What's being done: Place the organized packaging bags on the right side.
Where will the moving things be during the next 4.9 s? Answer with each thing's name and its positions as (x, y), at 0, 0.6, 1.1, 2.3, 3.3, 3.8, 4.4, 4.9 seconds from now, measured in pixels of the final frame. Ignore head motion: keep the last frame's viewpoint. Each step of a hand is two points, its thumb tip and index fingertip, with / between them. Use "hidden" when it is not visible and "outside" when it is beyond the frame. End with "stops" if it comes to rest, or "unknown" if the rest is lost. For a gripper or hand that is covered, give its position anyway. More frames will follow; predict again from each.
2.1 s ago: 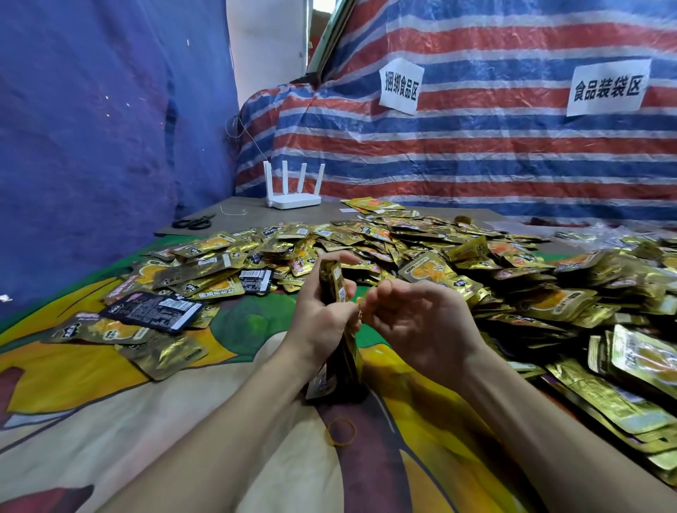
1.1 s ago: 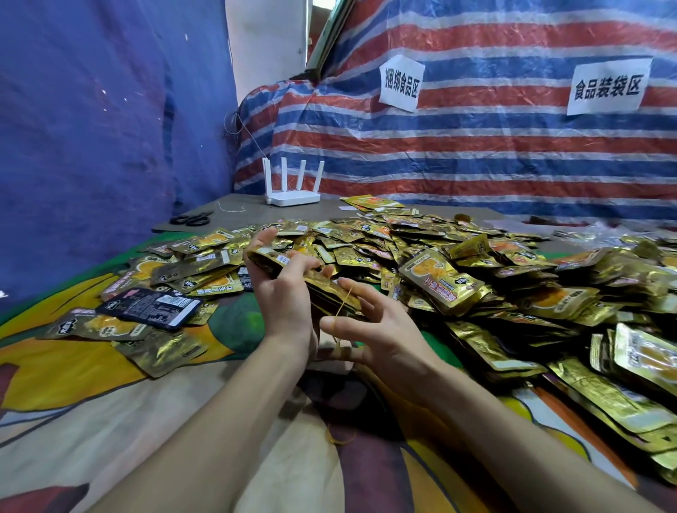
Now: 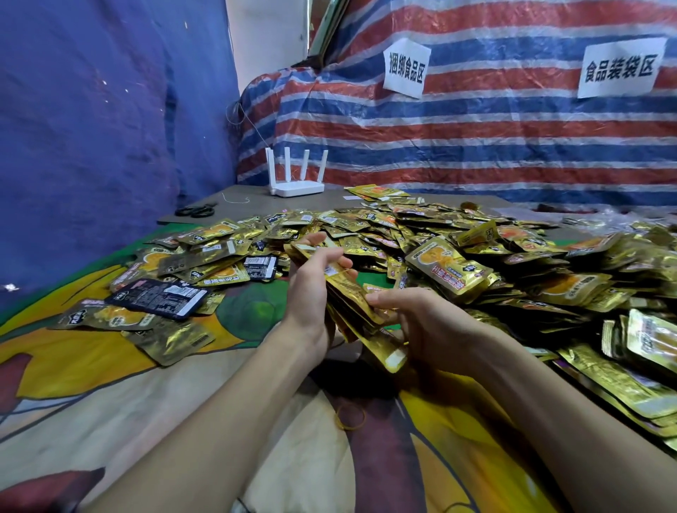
bundle of golden packaging bags: (347, 304) (356, 299) (350, 285) hidden (519, 235) stops
bundle of golden packaging bags: hidden hidden hidden hidden (318, 237) (307, 217) (285, 183) (332, 237)
left hand: (342, 250)/(335, 235) (371, 265)/(355, 238) (366, 245)/(338, 234) (398, 280)/(391, 247) (299, 247)/(320, 214) (284, 214)/(294, 191) (268, 200)/(262, 184) (310, 239)/(306, 221)
right hand: (362, 305)/(347, 306) (367, 288)/(341, 296) (367, 286)/(354, 291) (462, 212)/(501, 191) (344, 265)/(333, 231) (364, 233)/(341, 212) (375, 187)/(375, 187) (347, 238)/(353, 205)

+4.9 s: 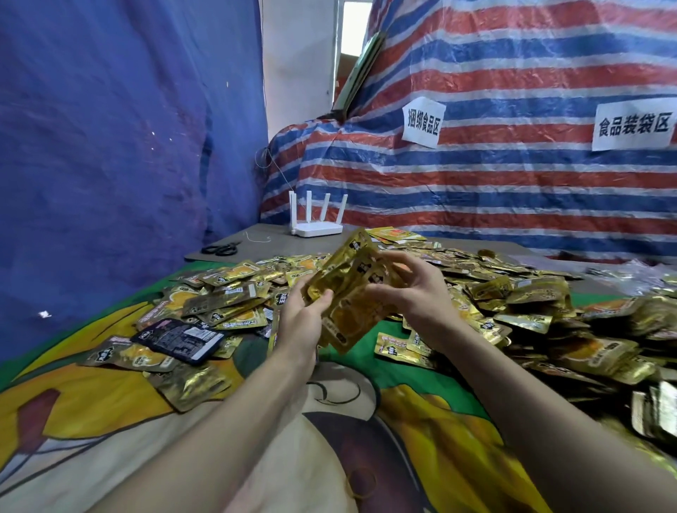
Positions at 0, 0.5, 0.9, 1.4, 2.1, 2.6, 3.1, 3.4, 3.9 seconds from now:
bundle of golden packaging bags: (349, 289) (377, 305) (369, 319) (375, 348) (363, 348) (355, 349) stops
yellow rubber band: hidden hidden hidden hidden hidden hidden hidden outside (652, 311)
left hand: (328, 289)/(325, 271) (360, 300)/(370, 287) (374, 342)/(368, 312) (392, 346)/(382, 315) (386, 356)/(388, 331) (378, 358)/(387, 329) stops
right hand: (364, 291)/(371, 260) (390, 282)/(404, 275) (367, 298)/(393, 265) (371, 304)/(366, 307) (390, 303)/(400, 297) (636, 391)/(645, 391) outside outside (655, 295)/(655, 297)

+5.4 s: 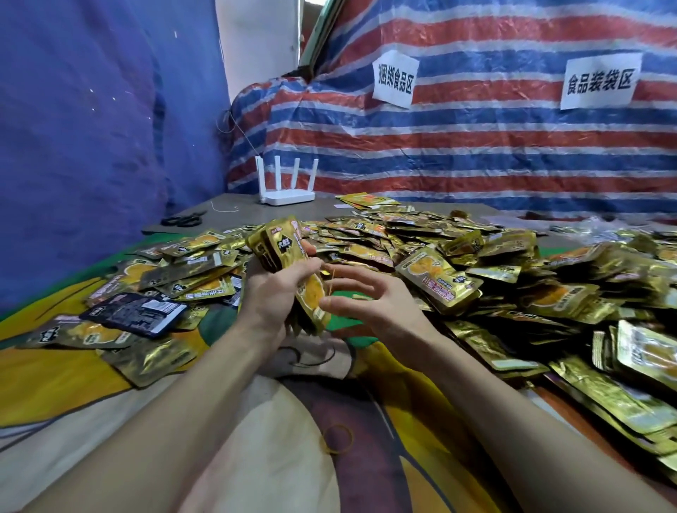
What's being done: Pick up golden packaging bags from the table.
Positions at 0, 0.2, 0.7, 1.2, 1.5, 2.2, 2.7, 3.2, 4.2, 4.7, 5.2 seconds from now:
bundle of golden packaging bags: (293, 273) (299, 272) (294, 267) (316, 272) (317, 271) (316, 281) (321, 285) (339, 294) (574, 245) stops
left hand: (316, 262)/(318, 252) (324, 260)/(327, 251) (315, 249)/(324, 254) (338, 261)/(352, 267) (334, 261)/(346, 267) (336, 277)/(347, 279) (338, 282)/(343, 280) (352, 264)/(356, 277) (355, 280)/(365, 290) (343, 282)/(338, 275) (314, 281)/(249, 250)
right hand: (320, 307)/(323, 270) (309, 310)/(320, 274) (289, 316)/(310, 272) (313, 304)/(332, 263) (316, 306)/(341, 260) (324, 323)/(329, 268) (339, 296)/(328, 297) (342, 307)/(331, 301) (557, 239)/(586, 245) (463, 209)/(495, 178) (336, 273)/(335, 230)

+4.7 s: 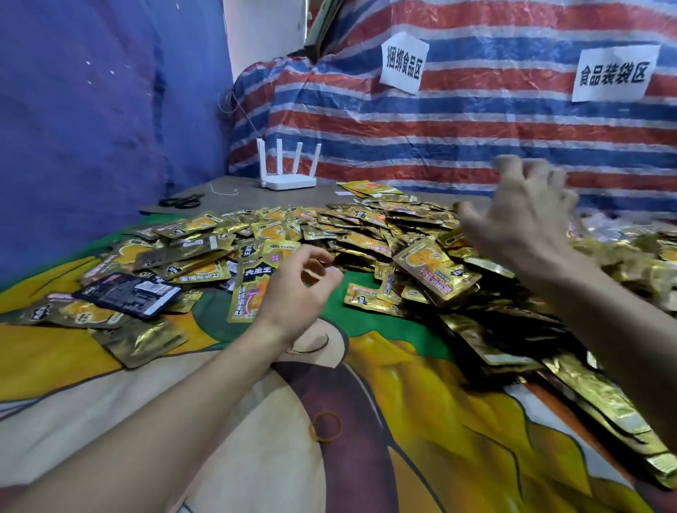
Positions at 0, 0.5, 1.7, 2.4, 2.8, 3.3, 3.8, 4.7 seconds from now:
bundle of golden packaging bags: hidden hidden (345, 226) (311, 272) (314, 271) (330, 293) (329, 285) (338, 293)
left hand: (339, 270)/(334, 263) (310, 268)/(246, 234) (287, 231)/(289, 217) (310, 277)/(316, 271) (342, 275)/(333, 245) (341, 305)/(336, 249) (331, 307)/(332, 252) (352, 321)/(357, 265)
right hand: (465, 201)/(500, 169) (333, 261)/(334, 217) (360, 208)/(357, 218) (310, 248)/(310, 241) (328, 227)/(290, 230) (303, 266)/(306, 262) (311, 275)/(310, 265) (505, 289)/(512, 305)

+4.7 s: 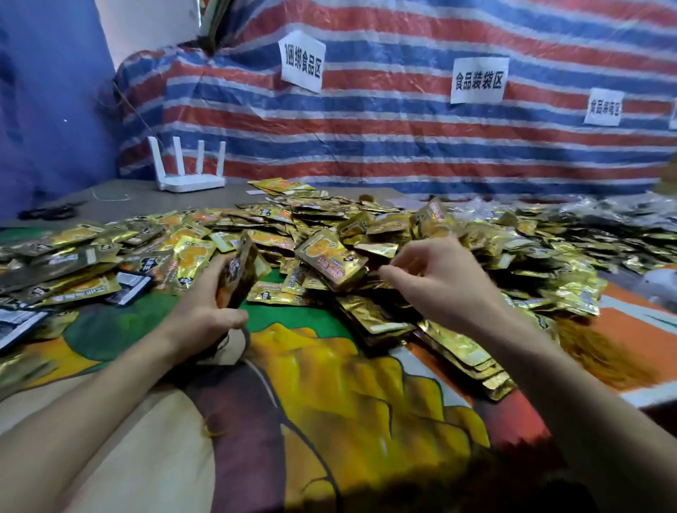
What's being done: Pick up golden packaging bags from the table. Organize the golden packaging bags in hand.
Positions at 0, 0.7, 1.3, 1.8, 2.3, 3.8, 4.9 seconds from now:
bundle of golden packaging bags: (233, 291) (234, 286) (234, 288) (186, 269) (180, 275) (133, 246) (201, 266)
yellow rubber band: hidden hidden hidden (230, 251) (221, 276) (181, 283) hidden
left hand: (249, 317)/(252, 261) (247, 316)/(256, 272) (249, 317)/(255, 277) (201, 278)/(239, 252) (201, 292)/(222, 275) (164, 243)/(165, 222) (198, 249)/(178, 206)
right hand: (376, 267)/(384, 280) (568, 322)/(555, 322) (525, 225)/(535, 227) (237, 239)/(244, 245) (231, 268)/(236, 294) (149, 322)/(165, 268) (203, 296)/(220, 260)

